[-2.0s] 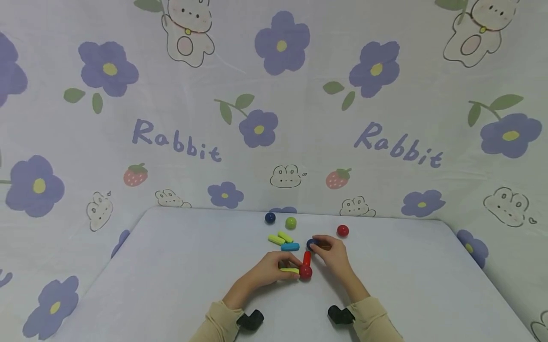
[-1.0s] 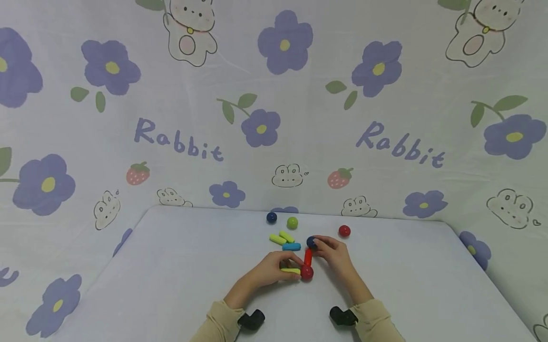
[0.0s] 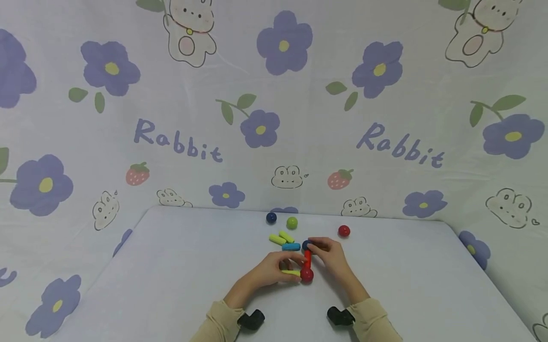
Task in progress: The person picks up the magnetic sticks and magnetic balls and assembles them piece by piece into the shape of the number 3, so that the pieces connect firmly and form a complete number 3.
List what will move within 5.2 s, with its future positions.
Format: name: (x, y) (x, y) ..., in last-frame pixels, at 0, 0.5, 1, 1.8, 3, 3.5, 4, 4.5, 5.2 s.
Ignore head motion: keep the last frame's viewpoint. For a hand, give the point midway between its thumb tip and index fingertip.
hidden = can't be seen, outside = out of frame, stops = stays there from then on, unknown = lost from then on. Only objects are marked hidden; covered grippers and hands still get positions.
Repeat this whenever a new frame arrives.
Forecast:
light blue magnetic stick: (291, 247) (291, 247) (290, 247) (292, 247) (293, 244) (289, 239) (301, 227) (298, 236) (292, 234)
right hand: (310, 235) (309, 232) (299, 234) (295, 238) (298, 238) (293, 234) (303, 223) (310, 226) (301, 226)

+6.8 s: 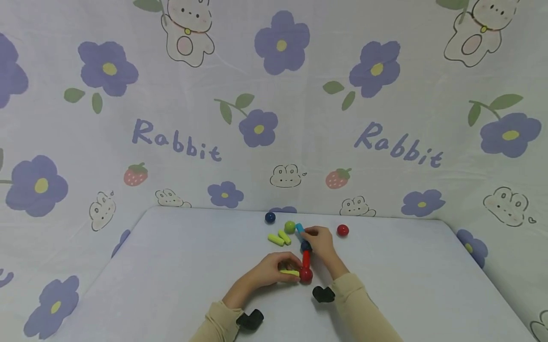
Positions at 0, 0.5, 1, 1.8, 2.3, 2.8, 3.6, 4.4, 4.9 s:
red magnetic ball: (342, 230) (342, 230) (342, 230) (342, 230) (342, 230) (343, 230) (322, 226) (309, 225) (307, 226)
right hand: (306, 226) (310, 228) (310, 230) (310, 233) (321, 221) (338, 218) (322, 219) (311, 219) (310, 219)

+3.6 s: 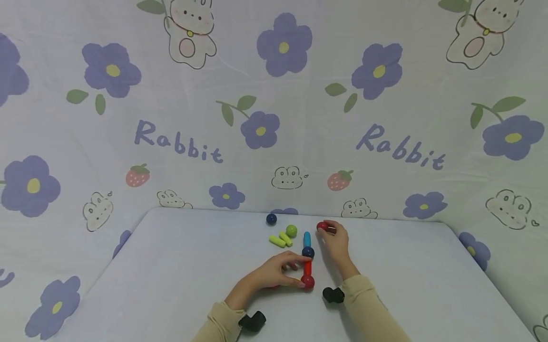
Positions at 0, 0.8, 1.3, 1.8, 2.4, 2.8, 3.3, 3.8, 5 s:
red magnetic ball: (323, 227) (310, 227) (308, 227) stops
left hand: (308, 262) (308, 262) (308, 262) (308, 262) (308, 262) (306, 256) (293, 233) (298, 230) (290, 233)
right hand: (323, 220) (312, 220) (311, 220) (310, 220) stops

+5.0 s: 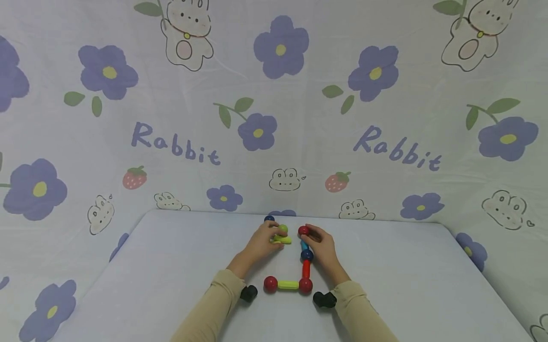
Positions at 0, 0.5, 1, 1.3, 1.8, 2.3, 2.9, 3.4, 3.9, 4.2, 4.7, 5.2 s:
yellow-green magnetic stick: hidden (266, 254) (251, 235) stops
left hand: (288, 234) (279, 234) (281, 230) (284, 231) (285, 230) (284, 230) (276, 234) (274, 227) (283, 228) stops

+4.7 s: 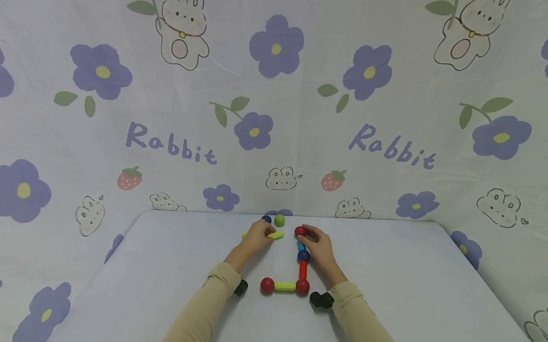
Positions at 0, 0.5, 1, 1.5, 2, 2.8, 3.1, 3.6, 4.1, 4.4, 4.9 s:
left hand: (279, 230) (282, 230) (286, 229) (287, 229) (288, 228) (287, 227) (282, 218) (277, 216) (275, 219) (274, 221) (276, 225)

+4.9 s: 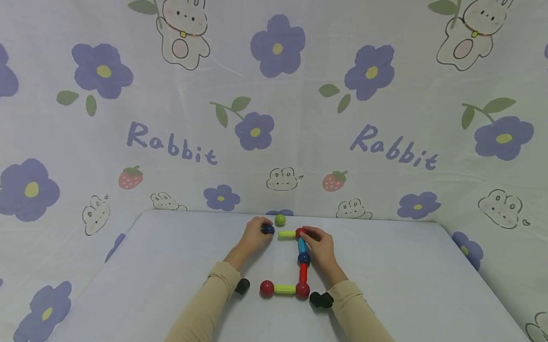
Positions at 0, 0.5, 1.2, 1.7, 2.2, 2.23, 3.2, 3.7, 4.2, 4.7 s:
yellow-green magnetic stick: (248, 234) (248, 234) (248, 234) (248, 234) (249, 234) (249, 234) (253, 235) (258, 242) (264, 246) (273, 250)
left hand: (277, 225) (280, 227) (281, 228) (281, 227) (277, 222) (276, 222) (260, 230) (263, 235) (268, 239) (276, 242)

